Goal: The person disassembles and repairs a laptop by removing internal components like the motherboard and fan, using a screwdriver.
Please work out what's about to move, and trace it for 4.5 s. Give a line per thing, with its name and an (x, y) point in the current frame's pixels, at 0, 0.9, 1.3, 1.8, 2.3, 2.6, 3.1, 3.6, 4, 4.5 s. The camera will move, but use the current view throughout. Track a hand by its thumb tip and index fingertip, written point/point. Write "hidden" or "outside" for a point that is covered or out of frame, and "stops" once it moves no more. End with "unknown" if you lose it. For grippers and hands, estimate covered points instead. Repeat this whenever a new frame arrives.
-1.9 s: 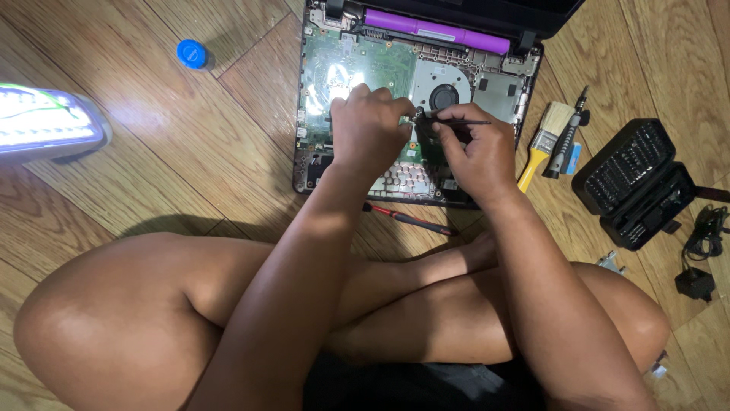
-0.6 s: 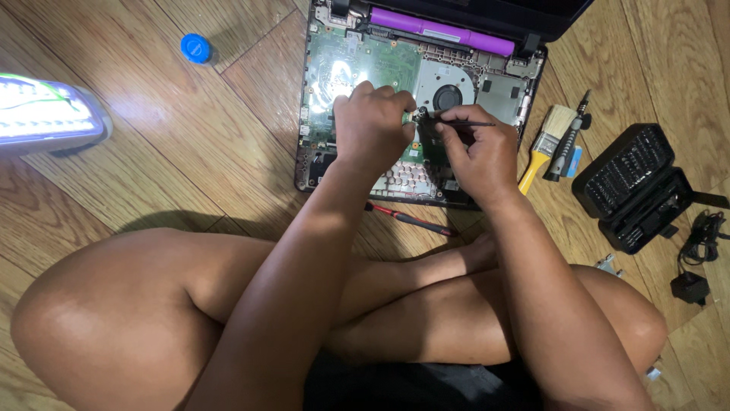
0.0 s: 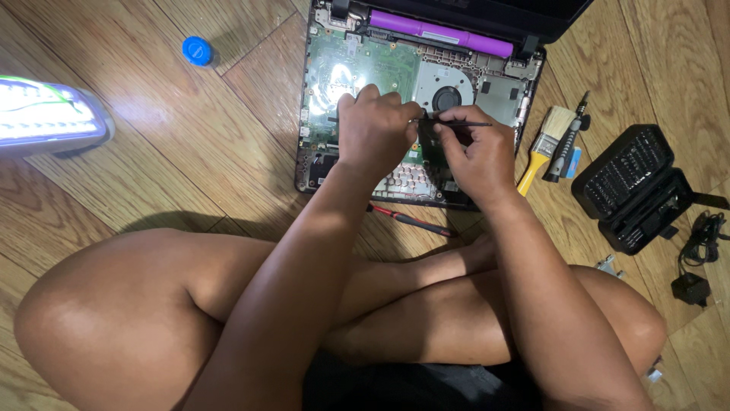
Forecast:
black plastic pry tool: (459, 123) (439, 126) (441, 129) (440, 128) (441, 128) (441, 127) (444, 123) stops
right hand: (440, 126)/(445, 117) (428, 138)/(421, 121) (426, 136)/(421, 120) (422, 137)/(417, 124) (424, 137)/(418, 124) (426, 138)/(416, 125) (428, 137)/(416, 124) stops

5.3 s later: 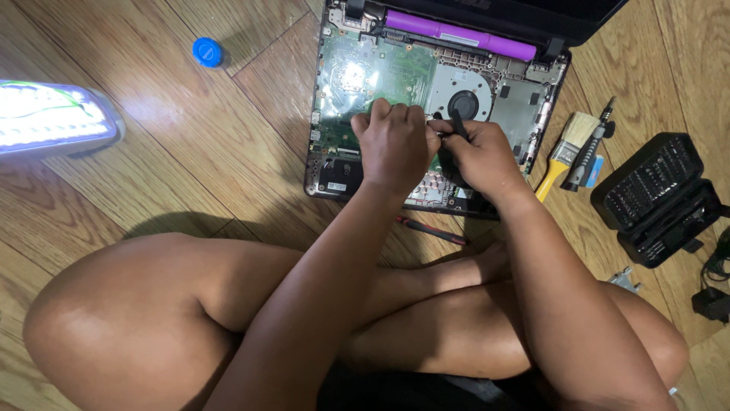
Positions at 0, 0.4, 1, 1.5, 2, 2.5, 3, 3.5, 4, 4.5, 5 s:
black plastic pry tool: (460, 127) (459, 126) (470, 110) (446, 103) (438, 104) (436, 108) (499, 78) (594, 91) (563, 98) stops
small wireless card with white label: (462, 194) (462, 194) (462, 194) (462, 194) (462, 194) (462, 194) (462, 194) (462, 194) (462, 194) (488, 186) (477, 183)
left hand: (426, 130)/(414, 127) (425, 129)/(414, 126) (417, 123)/(413, 124) (419, 125)/(409, 129) (419, 122)/(408, 128) (418, 123)/(408, 127) (415, 125)/(406, 135) (397, 125)/(390, 116) (464, 206)/(467, 182) (476, 194)/(471, 195) (476, 191)/(468, 185)
right hand: (446, 139)/(433, 130) (446, 139)/(431, 127) (449, 119)/(456, 125) (429, 118)/(450, 106) (427, 116)/(444, 104) (425, 119)/(445, 107) (477, 84)/(489, 73) (587, 101)/(597, 84) (483, 207)/(488, 187) (498, 199)/(502, 186) (480, 189)/(474, 191)

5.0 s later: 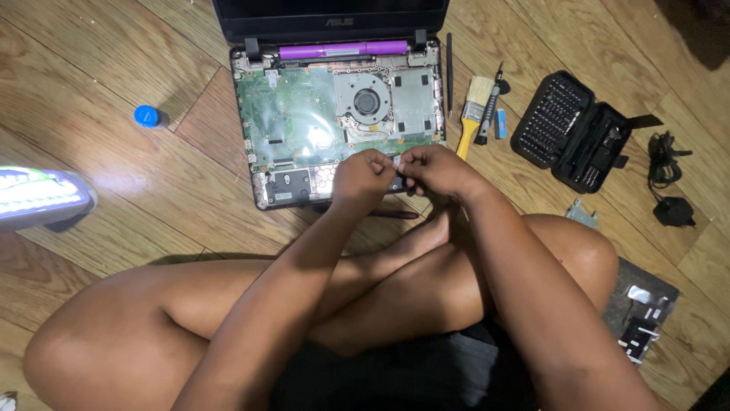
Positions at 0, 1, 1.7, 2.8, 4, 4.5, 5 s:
left hand: (393, 169)/(388, 167) (382, 175)/(379, 176) (385, 171)/(376, 175) (386, 178)/(375, 183) stops

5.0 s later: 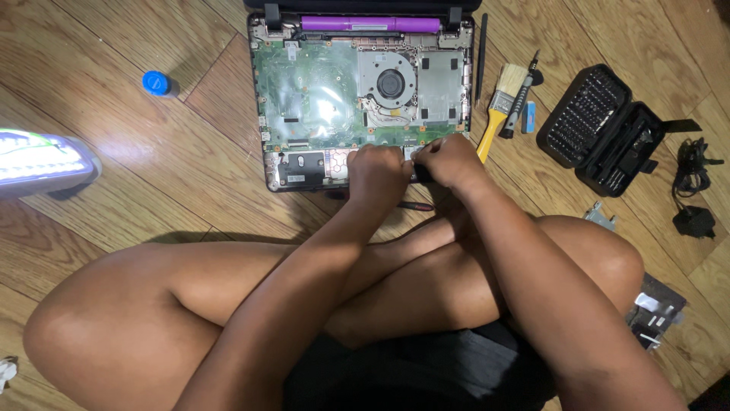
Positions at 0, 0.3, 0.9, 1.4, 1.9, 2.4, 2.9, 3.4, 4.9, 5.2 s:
small wireless card with white label: (412, 153) (412, 152) (409, 151) (409, 153) (410, 154) (408, 153) (406, 153) hidden (426, 137) (423, 148)
left hand: (411, 164)/(399, 168) (413, 165)/(400, 168) (411, 162)/(398, 166) (404, 155)/(392, 153) (405, 146)/(395, 152) (394, 150)/(392, 155) (395, 149)/(395, 153) (391, 146)/(384, 133) (404, 162)/(405, 160) (407, 162)/(406, 160)
right hand: (416, 157)/(424, 162) (423, 142)/(435, 141) (417, 144)/(431, 142) (412, 152)/(431, 150) (414, 151)/(431, 150) (417, 154)/(423, 160) (406, 152)/(424, 160) (399, 155)/(430, 156) (435, 134)/(434, 136) (433, 143)/(431, 143)

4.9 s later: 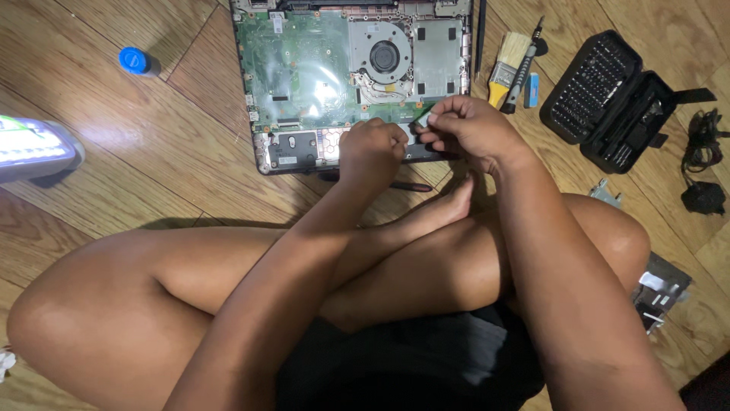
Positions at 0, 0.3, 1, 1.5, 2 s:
small wireless card with white label: (423, 120) (421, 131) (415, 134) stops
right hand: (433, 116)/(432, 118) (431, 126)/(429, 126) (426, 136)/(423, 133) stops

